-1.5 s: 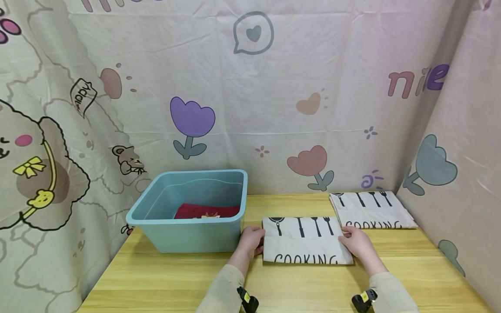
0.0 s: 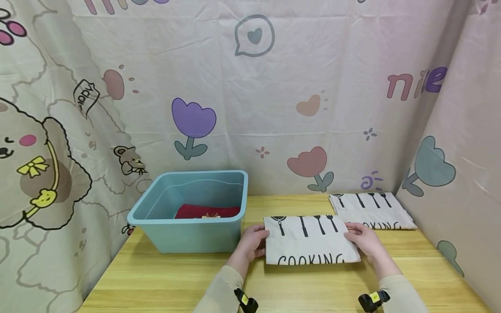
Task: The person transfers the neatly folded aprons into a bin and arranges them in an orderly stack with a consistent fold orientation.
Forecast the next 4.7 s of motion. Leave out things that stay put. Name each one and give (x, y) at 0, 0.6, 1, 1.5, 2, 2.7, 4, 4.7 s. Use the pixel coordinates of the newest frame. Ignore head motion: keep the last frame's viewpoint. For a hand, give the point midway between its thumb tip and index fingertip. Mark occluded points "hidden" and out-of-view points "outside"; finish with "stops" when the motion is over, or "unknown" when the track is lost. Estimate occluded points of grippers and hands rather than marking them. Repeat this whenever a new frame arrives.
folded white apron with utensil print: (309, 239) (313, 231) (316, 226) (318, 218) (316, 210) (298, 196) (251, 184) (227, 181)
left hand: (264, 230) (265, 222) (266, 217) (269, 207) (266, 197) (245, 183) (198, 173) (175, 171)
right hand: (344, 232) (350, 224) (352, 219) (357, 211) (358, 201) (340, 188) (295, 176) (270, 173)

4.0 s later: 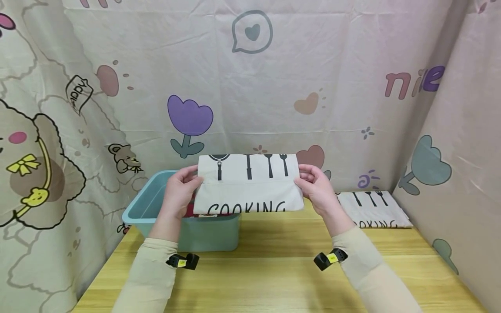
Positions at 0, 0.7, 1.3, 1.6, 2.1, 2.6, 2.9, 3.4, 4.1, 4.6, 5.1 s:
folded white apron with utensil print: (248, 183) (222, 181) (200, 183) (192, 185) (190, 186) (187, 195) (205, 207) stops
left hand: (195, 172) (171, 169) (152, 171) (146, 172) (141, 174) (135, 174) (138, 178) (153, 184) (169, 192) (181, 199) (193, 206)
right hand: (293, 175) (268, 172) (245, 172) (238, 174) (230, 177) (229, 179) (235, 178) (250, 184) (269, 193) (288, 198) (308, 203)

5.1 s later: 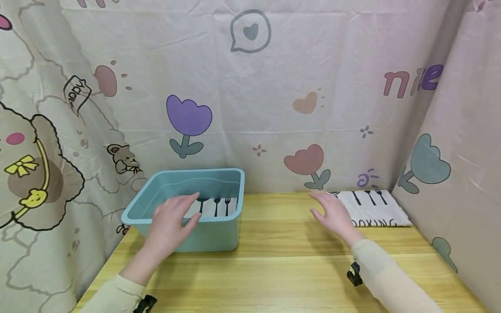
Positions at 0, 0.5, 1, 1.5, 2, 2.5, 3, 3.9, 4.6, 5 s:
folded white apron with utensil print: (368, 209) (368, 209) (368, 209) (368, 208) (365, 212) (355, 216) (337, 224) (313, 235) stops
left hand: (192, 206) (206, 214) (222, 218) (235, 220) (258, 222) (274, 227) (270, 226) stops
right hand: (308, 203) (328, 208) (343, 214) (344, 221) (339, 225) (328, 232) (308, 242) (285, 259) (305, 235) (324, 227)

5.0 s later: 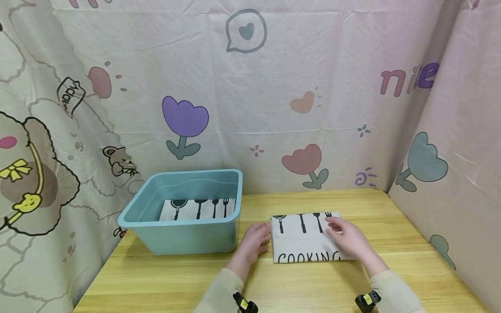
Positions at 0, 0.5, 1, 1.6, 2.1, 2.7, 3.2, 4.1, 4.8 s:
folded white apron with utensil print: (312, 237) (312, 237) (312, 237) (313, 237) (313, 238) (315, 240) (312, 232) (314, 221) (314, 211)
left hand: (264, 226) (266, 224) (265, 225) (266, 225) (270, 228) (271, 232) (267, 226) (266, 212) (263, 200)
right hand: (323, 227) (340, 226) (343, 229) (344, 232) (344, 232) (344, 230) (344, 224) (347, 213) (352, 203)

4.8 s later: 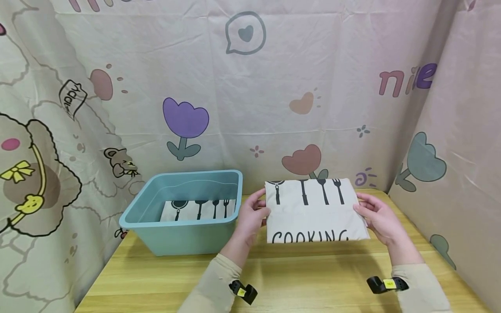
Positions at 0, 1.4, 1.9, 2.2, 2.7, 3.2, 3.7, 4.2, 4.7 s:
folded white apron with utensil print: (314, 210) (277, 201) (263, 200) (251, 200) (229, 195) (210, 192) (196, 190) (190, 192) (187, 193)
left hand: (263, 200) (226, 190) (212, 191) (199, 189) (176, 185) (159, 183) (148, 180) (141, 182) (137, 181)
right hand: (352, 202) (317, 192) (304, 191) (292, 191) (269, 186) (249, 182) (235, 180) (227, 180) (224, 180)

